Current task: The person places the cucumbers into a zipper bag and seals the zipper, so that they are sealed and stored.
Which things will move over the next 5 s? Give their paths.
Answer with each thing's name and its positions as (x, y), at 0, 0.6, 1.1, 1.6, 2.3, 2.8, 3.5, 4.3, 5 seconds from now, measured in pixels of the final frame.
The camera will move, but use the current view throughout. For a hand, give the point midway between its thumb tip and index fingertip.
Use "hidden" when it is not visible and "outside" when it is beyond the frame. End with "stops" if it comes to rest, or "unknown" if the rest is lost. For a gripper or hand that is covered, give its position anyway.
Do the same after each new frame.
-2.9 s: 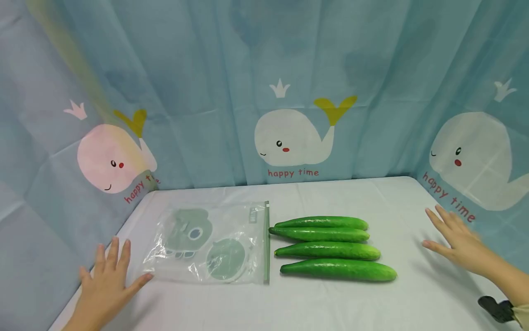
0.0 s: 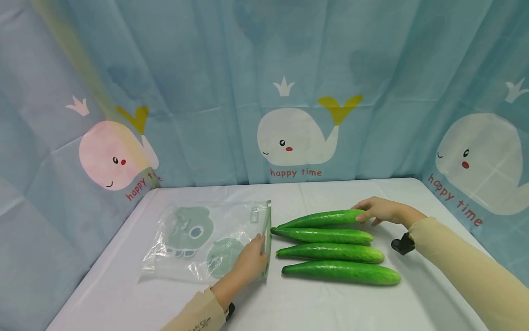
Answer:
green cucumber: (323, 219) (320, 209) (312, 210) (305, 206) (297, 205) (292, 207) (282, 209) (275, 212) (269, 213)
left hand: (259, 246) (251, 241) (249, 234) (253, 239) (251, 233) (253, 233) stops
right hand: (349, 217) (344, 206) (337, 207) (329, 205) (322, 202) (315, 202) (306, 205) (299, 206) (294, 205)

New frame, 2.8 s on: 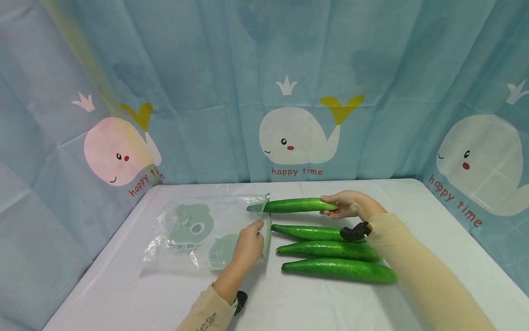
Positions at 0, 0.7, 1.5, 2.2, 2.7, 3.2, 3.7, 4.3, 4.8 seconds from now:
green cucumber: (293, 205) (283, 207) (276, 210) (270, 211) (265, 212) (260, 212) (255, 213) (248, 213) (244, 213)
right hand: (316, 201) (307, 203) (300, 204) (295, 203) (297, 207) (291, 207) (285, 209) (281, 212) (275, 212)

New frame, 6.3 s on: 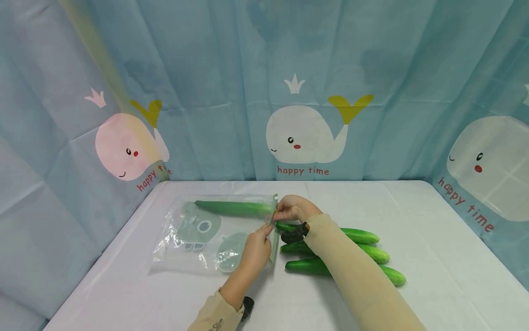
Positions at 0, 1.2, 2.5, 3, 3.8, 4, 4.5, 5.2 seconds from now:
green cucumber: (355, 235) (355, 235) (355, 235) (328, 233) (330, 226) (332, 223) (323, 219) (310, 220)
right hand: (271, 212) (326, 199) (356, 235) (357, 241) (358, 219) (359, 216) (353, 211) (338, 211)

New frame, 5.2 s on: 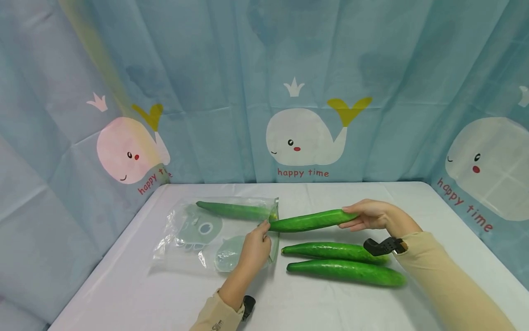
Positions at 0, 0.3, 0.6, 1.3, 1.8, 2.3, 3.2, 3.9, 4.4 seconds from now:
green cucumber: (311, 222) (302, 220) (295, 221) (285, 221) (278, 220) (272, 218) (261, 220) (255, 220) (250, 218)
right hand: (339, 212) (331, 213) (325, 213) (315, 215) (308, 215) (301, 215) (287, 219) (281, 219) (275, 219)

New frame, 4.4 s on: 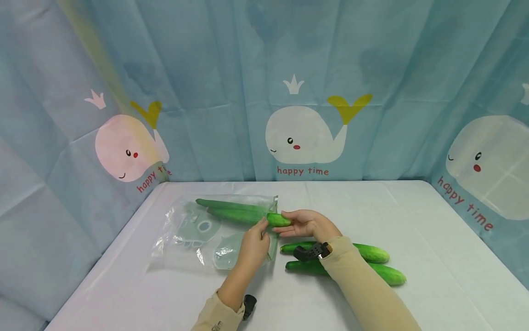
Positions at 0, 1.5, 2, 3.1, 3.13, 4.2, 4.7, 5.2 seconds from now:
green cucumber: (249, 216) (234, 221) stops
green cucumber: (355, 251) (355, 251) (355, 251) (355, 251) (355, 251) (355, 251) (339, 248) (339, 246)
right hand: (274, 217) (263, 224) (270, 225) (313, 214) (315, 214) (340, 236) (343, 249) (345, 253)

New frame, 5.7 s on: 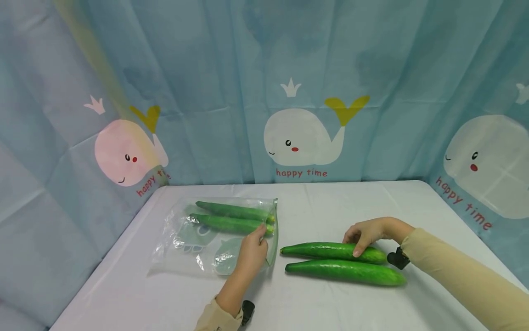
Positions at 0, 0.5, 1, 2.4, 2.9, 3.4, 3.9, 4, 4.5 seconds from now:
green cucumber: (334, 250) (335, 247) (339, 238) (324, 233) (317, 235) (309, 235) (299, 236) (297, 235) (285, 236)
right hand: (345, 257) (344, 250) (346, 235) (339, 228) (332, 231) (325, 233) (316, 232) (314, 232) (303, 232)

